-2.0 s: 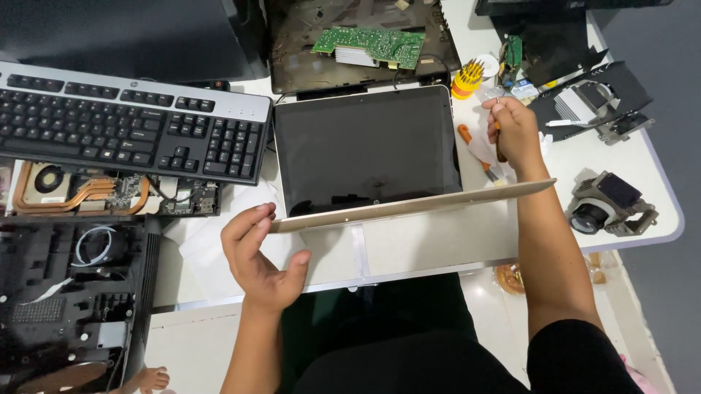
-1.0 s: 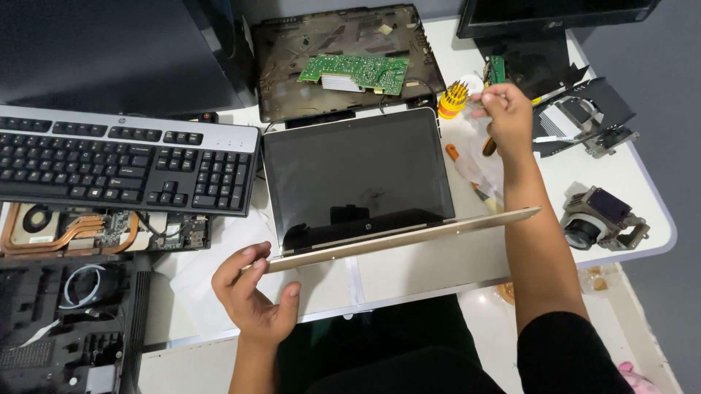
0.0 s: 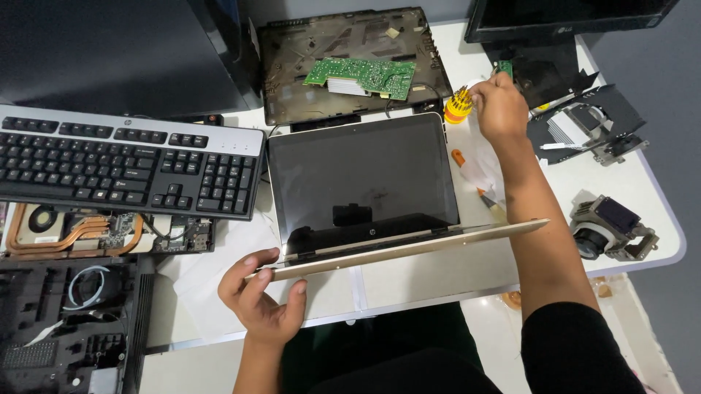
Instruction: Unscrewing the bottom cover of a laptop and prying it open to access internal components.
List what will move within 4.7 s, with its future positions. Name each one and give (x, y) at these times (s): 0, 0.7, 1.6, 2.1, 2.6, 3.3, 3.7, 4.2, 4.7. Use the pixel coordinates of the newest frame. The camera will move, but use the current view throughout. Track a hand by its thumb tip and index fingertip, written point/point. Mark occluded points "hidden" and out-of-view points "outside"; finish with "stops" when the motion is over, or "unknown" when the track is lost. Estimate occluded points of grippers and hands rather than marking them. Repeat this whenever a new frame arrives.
orange and black screwdriver: hidden hidden hidden (524, 118) (526, 114) (528, 104) (535, 109) hidden hidden
right hand: (479, 95)/(471, 96) (477, 96)/(471, 92) (475, 109)/(474, 104) (474, 102)/(466, 107) (471, 105)/(468, 102) (473, 104)/(469, 100) (479, 96)/(474, 91) (473, 96)/(467, 96) (466, 92)/(463, 92)

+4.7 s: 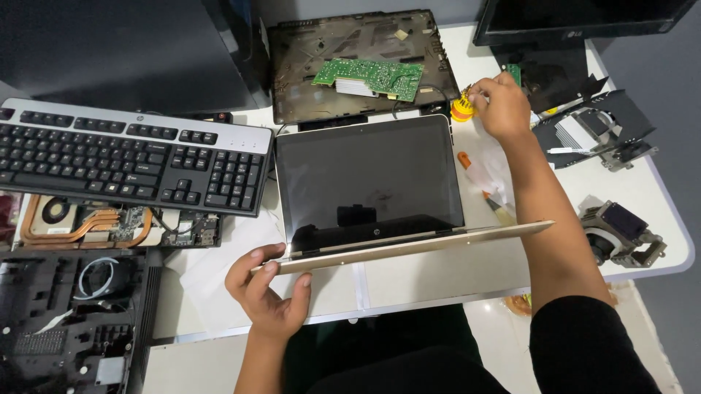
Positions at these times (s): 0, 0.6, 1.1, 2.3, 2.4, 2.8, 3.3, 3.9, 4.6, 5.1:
gold HP laptop: (377, 213) (365, 221) (364, 227) (368, 238) (368, 238) (368, 238) (368, 238) (368, 238) (356, 231) (345, 217)
orange and black screwdriver: hidden hidden hidden (385, 287) (398, 303) (407, 303) (409, 313) (409, 310) (432, 278) hidden
flat metal screwdriver bit: (469, 92) hidden hidden (351, 275) (359, 283) (376, 300) (380, 307) hidden hidden (330, 240)
left hand: (301, 276)/(274, 265) (347, 252)/(366, 247) (367, 274)/(363, 276) (360, 287)/(355, 256) (366, 294)/(364, 268) (377, 296)/(372, 278) (384, 306)/(377, 297) (382, 323)/(379, 310) (269, 278)/(258, 269) (277, 272)/(265, 257)
right hand: (475, 95)/(472, 96) (501, 184)/(492, 181) (448, 255)/(481, 261) (376, 294)/(372, 276) (401, 311)/(382, 288) (390, 305)/(383, 286) (388, 309)/(391, 296) (392, 319)/(385, 292) (428, 289)/(422, 260) (388, 240)/(339, 239)

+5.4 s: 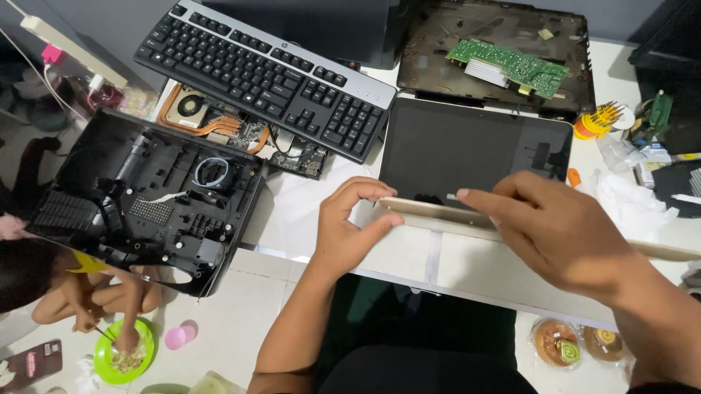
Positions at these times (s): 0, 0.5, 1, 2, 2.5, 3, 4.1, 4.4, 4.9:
gold HP laptop: (469, 178) (473, 187) (474, 195) (478, 193) (481, 189) (485, 199) (497, 217) (495, 214) (499, 219)
orange and black screwdriver: hidden hidden (519, 249) hidden hidden (677, 262) (586, 188) (486, 244) (454, 202)
flat metal screwdriver bit: (452, 197) (466, 227) (470, 261) (495, 210) hidden hidden hidden (439, 178) (398, 218)
left hand: (403, 216)/(391, 196) (428, 241)/(424, 226) (440, 283)/(411, 264) (405, 222)/(402, 202) (388, 207)/(382, 193) (389, 210)/(388, 231) (390, 210)/(379, 207) (390, 242)/(372, 214) (399, 261)/(363, 218)
right hand: (504, 213)/(464, 193) (504, 243)/(474, 216) (538, 254)/(483, 250) (531, 216)/(499, 202) (560, 208)/(546, 188) (685, 257)/(673, 249) (579, 198)/(570, 153) (483, 211)/(450, 215) (427, 224)/(408, 209)

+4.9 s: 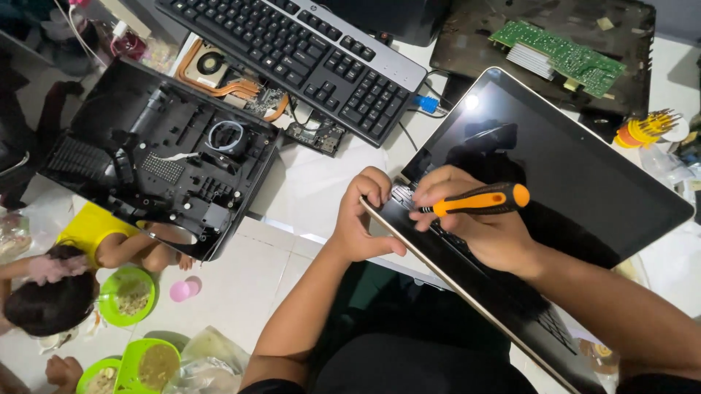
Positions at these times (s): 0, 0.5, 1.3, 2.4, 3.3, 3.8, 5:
gold HP laptop: (520, 224) (522, 226) (522, 217) (507, 223) (502, 217) (500, 224) (495, 224)
orange and black screwdriver: (476, 201) (495, 210) (492, 179) (459, 165) (467, 153) (507, 160) (384, 137)
flat metal screwdriver bit: (413, 210) (425, 227) (428, 185) hidden hidden hidden (359, 183)
left hand: (407, 254)/(375, 205) (418, 241)/(386, 192) (403, 233)/(371, 184) (389, 208)/(370, 187) (431, 242)/(392, 177) (415, 213)/(380, 155) (364, 223)/(348, 192)
right hand: (444, 221)/(425, 203) (451, 235)/(448, 209) (474, 183)/(448, 176) (438, 162)/(440, 151) (454, 152)/(446, 148) (483, 164)/(475, 151) (381, 153)/(366, 136)

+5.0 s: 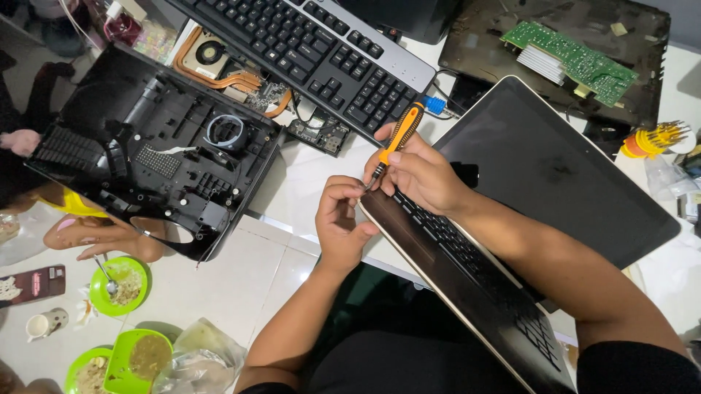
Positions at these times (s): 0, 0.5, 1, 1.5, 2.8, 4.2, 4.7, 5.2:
gold HP laptop: (509, 235) (506, 236) (505, 239) (503, 239) (515, 251) (541, 206) (560, 214) (552, 208)
orange and black screwdriver: (396, 139) (408, 140) (385, 133) (350, 136) outside outside outside (640, 306)
flat metal screwdriver bit: (368, 185) (372, 189) (370, 190) (369, 191) hidden (673, 287) (634, 280) (557, 304)
left hand: (374, 229)/(356, 194) (374, 230)/(360, 195) (376, 231)/(360, 200) (382, 228)/(363, 196) (400, 214)/(401, 200) (435, 199)/(431, 190) (529, 261)/(536, 276) (528, 291)/(513, 290)
right hand: (392, 156)/(377, 136) (395, 165)/(387, 150) (381, 162)/(363, 154) (355, 161)/(351, 182) outside outside (679, 307)/outside (573, 310)/outside

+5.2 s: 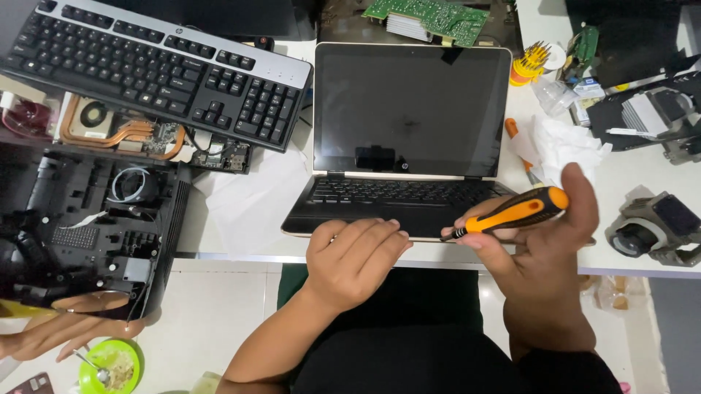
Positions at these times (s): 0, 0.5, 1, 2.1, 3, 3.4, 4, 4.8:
gold HP laptop: (407, 153) (406, 151) (400, 153) (408, 130) (420, 130) (413, 131) (416, 129) (428, 128)
orange and black screwdriver: (509, 213) (507, 211) (494, 143) (538, 41) (377, 216) (388, 201) (383, 211) (395, 205)
flat metal screwdriver bit: (447, 238) hidden hidden hidden (360, 159) (375, 153) (359, 158) (367, 156)
left hand: (411, 235)/(402, 238) (413, 229)/(397, 220) (326, 211)/(316, 169) (311, 151)/(326, 130) (311, 150)/(324, 145) (314, 155)/(326, 152) (313, 151)/(324, 142) (350, 140)/(342, 134)
right hand: (467, 238)/(563, 170) (461, 219)/(548, 192) (464, 160)/(542, 123) (499, 56)/outside (359, 189)/(364, 203) (368, 180)/(369, 201) (363, 192)/(365, 200) (366, 181)/(373, 196)

